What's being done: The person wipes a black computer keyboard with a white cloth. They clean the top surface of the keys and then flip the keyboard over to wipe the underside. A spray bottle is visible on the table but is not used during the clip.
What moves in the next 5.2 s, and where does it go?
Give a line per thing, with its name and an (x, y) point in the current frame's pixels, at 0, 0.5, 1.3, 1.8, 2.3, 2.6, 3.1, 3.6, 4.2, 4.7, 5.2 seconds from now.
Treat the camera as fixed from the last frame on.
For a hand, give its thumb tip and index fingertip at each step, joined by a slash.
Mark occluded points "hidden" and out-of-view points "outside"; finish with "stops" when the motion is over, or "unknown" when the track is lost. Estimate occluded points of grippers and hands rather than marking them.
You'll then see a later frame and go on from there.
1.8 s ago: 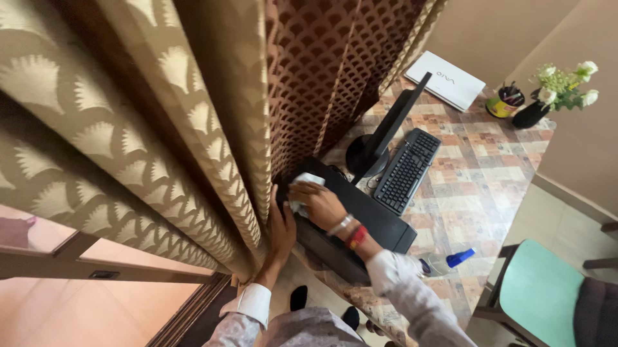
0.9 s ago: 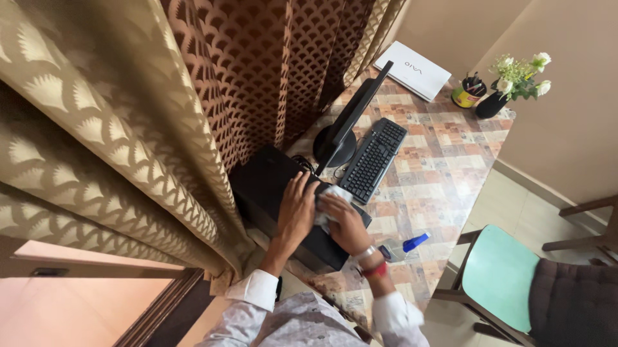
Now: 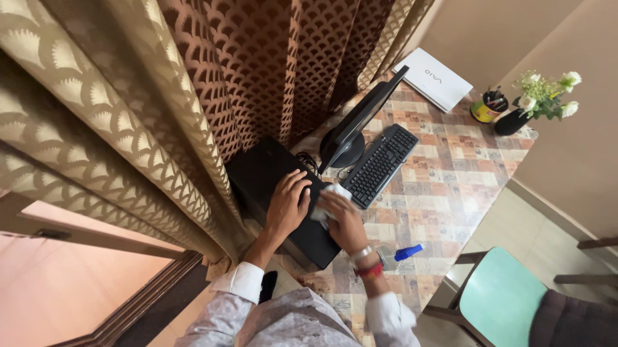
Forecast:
white cleaning cloth: (330, 200) (348, 226) (333, 233) (342, 213) (328, 202) (310, 187) (331, 226) (273, 181) (275, 156) (332, 193) (323, 176)
left hand: (308, 190)/(308, 182) (304, 186)/(304, 177) (306, 186)/(304, 177) (307, 184)/(305, 173) (332, 225)/(334, 201) (300, 203)/(311, 191) (325, 246)/(330, 231) (276, 197)/(274, 184) (273, 166)/(275, 154) (326, 209)/(332, 193) (321, 195)/(326, 180)
right hand: (333, 219)/(317, 201) (349, 243)/(335, 225) (330, 250)/(314, 236) (347, 227)/(332, 209) (340, 228)/(340, 206) (346, 236)/(349, 215) (349, 234)/(343, 219) (351, 234)/(344, 221) (353, 231)/(348, 219) stops

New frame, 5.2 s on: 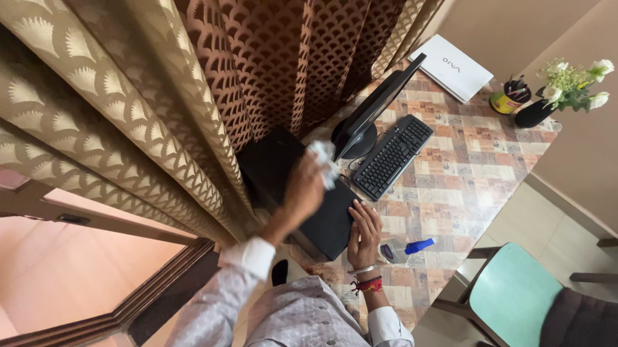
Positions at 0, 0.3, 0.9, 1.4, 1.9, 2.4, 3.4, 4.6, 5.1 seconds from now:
white cleaning cloth: (323, 162) (344, 197) (264, 162) (315, 185) (345, 199) (363, 230) (364, 301) (510, 311) (539, 284)
left hand: (321, 181)/(327, 166) (337, 215)/(346, 202) (273, 180)/(266, 160) (312, 205)/(314, 188) (342, 218)/(347, 198) (346, 245)/(363, 224) (348, 289)/(351, 282) (499, 302)/(509, 290) (540, 284)/(525, 262)
right hand: (356, 222)/(351, 208) (358, 224)/(367, 202) (359, 221)/(361, 199) (360, 221)/(361, 199) (356, 222)/(365, 203) (355, 254)/(368, 230) (372, 319)/(377, 299) (539, 321)/(520, 301) (542, 282)/(547, 266)

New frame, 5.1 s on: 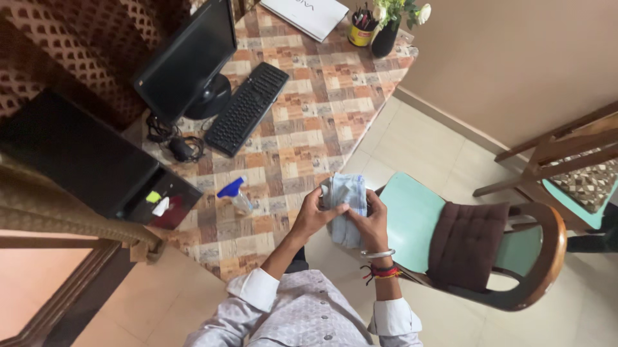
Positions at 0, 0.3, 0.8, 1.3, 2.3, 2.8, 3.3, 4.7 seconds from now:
white cleaning cloth: (346, 207) (337, 190) (353, 131) (333, 127) (246, 232) (266, 192) (298, 162) (297, 186)
clear spray bottle with blue nozzle: (238, 199) (238, 199) (238, 199) (238, 199) (244, 201) (284, 167) (295, 156) (257, 194)
left hand: (344, 207)/(339, 191) (334, 182)/(331, 164) (328, 123)/(332, 113) (330, 126)/(321, 121) (218, 223)/(225, 216) (286, 185)/(259, 168) (307, 150)/(292, 150) (286, 171)/(280, 194)
right hand: (344, 205)/(351, 190) (349, 186)/(344, 177) (383, 120)/(361, 119) (343, 123)/(334, 120) (245, 198)/(236, 190) (279, 143)/(271, 141) (296, 142)/(284, 138) (262, 119)/(239, 100)

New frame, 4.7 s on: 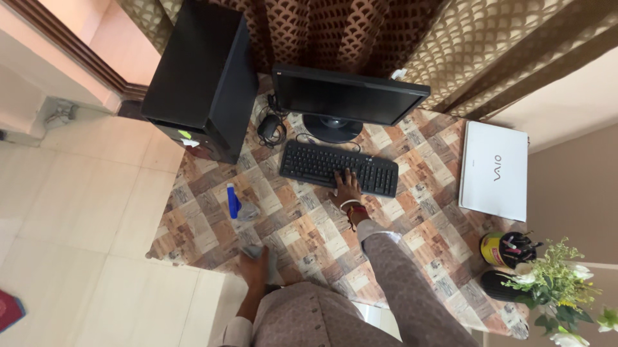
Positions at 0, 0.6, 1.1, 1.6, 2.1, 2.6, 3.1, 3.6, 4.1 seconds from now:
white cleaning cloth: (257, 254) (304, 246) (299, 266) (301, 270) (333, 260) (337, 294) (355, 286) (354, 277) (387, 288)
black computer keyboard: (339, 169) (346, 205) (336, 247) (327, 262) (327, 262) (327, 303) (327, 296) (327, 280) (320, 278)
left hand: (268, 237)/(244, 238) (318, 231)/(307, 228) (319, 247)/(309, 245) (308, 248)/(309, 238) (319, 267)/(317, 247) (318, 284)/(317, 274) (317, 280)/(317, 269) (308, 298)/(303, 256) (304, 297)/(298, 256)
right hand: (322, 188)/(332, 157) (333, 226)/(341, 198) (325, 272)/(332, 247) (322, 277)/(327, 254) (339, 262)/(340, 257) (347, 308)/(349, 299) (353, 299)/(356, 296) (356, 295)/(346, 274) (393, 293)/(395, 284)

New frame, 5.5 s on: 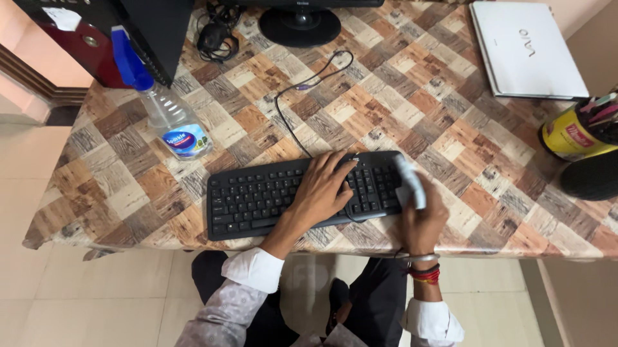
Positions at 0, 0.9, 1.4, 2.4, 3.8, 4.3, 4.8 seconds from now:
white cleaning cloth: (409, 184) (388, 203) (409, 198) (385, 195) (379, 172) (384, 156) (400, 152)
black computer keyboard: (308, 195) (309, 194) (305, 195) (307, 195) (303, 182) (299, 174) (302, 174)
left hand: (345, 187)/(349, 160) (345, 185)/(348, 157) (343, 185)/(348, 157) (345, 186)/(348, 156) (341, 171)/(343, 143) (338, 169)/(342, 140) (335, 162)/(342, 140)
right hand: (418, 195)/(420, 171) (378, 221)/(379, 200) (422, 197)/(419, 188) (386, 199)/(397, 188) (381, 181)/(369, 159) (387, 163)/(373, 147) (396, 155)/(393, 140)

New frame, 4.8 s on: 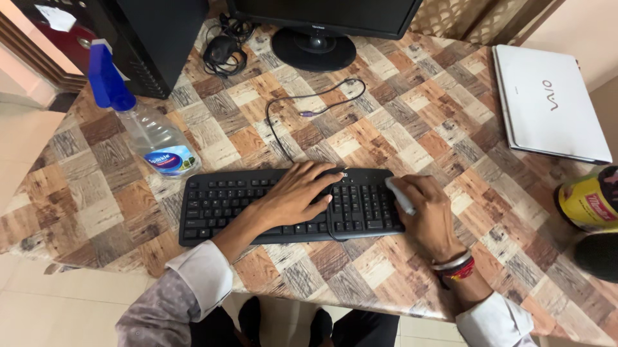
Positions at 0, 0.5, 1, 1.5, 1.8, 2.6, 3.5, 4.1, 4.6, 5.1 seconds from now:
white cleaning cloth: (400, 196) (367, 202) (342, 199) (353, 183) (339, 187) (341, 194) (336, 212) (344, 246) (366, 252) (455, 198)
left hand: (329, 199)/(339, 175) (326, 203)/(338, 174) (322, 203)/(333, 172) (328, 206)/(330, 165) (327, 202)/(329, 166) (324, 191)/(331, 171) (321, 182)/(317, 165) (321, 184)/(318, 165) (320, 186)/(318, 167) (321, 195)/(322, 178)
right hand: (395, 198)/(393, 182) (383, 214)/(359, 200) (360, 221)/(334, 194) (366, 201)/(348, 176) (356, 208)/(333, 182) (357, 212)/(332, 188) (345, 223)/(334, 207) (323, 247)/(341, 230) (355, 254)/(366, 241) (441, 192)/(453, 191)

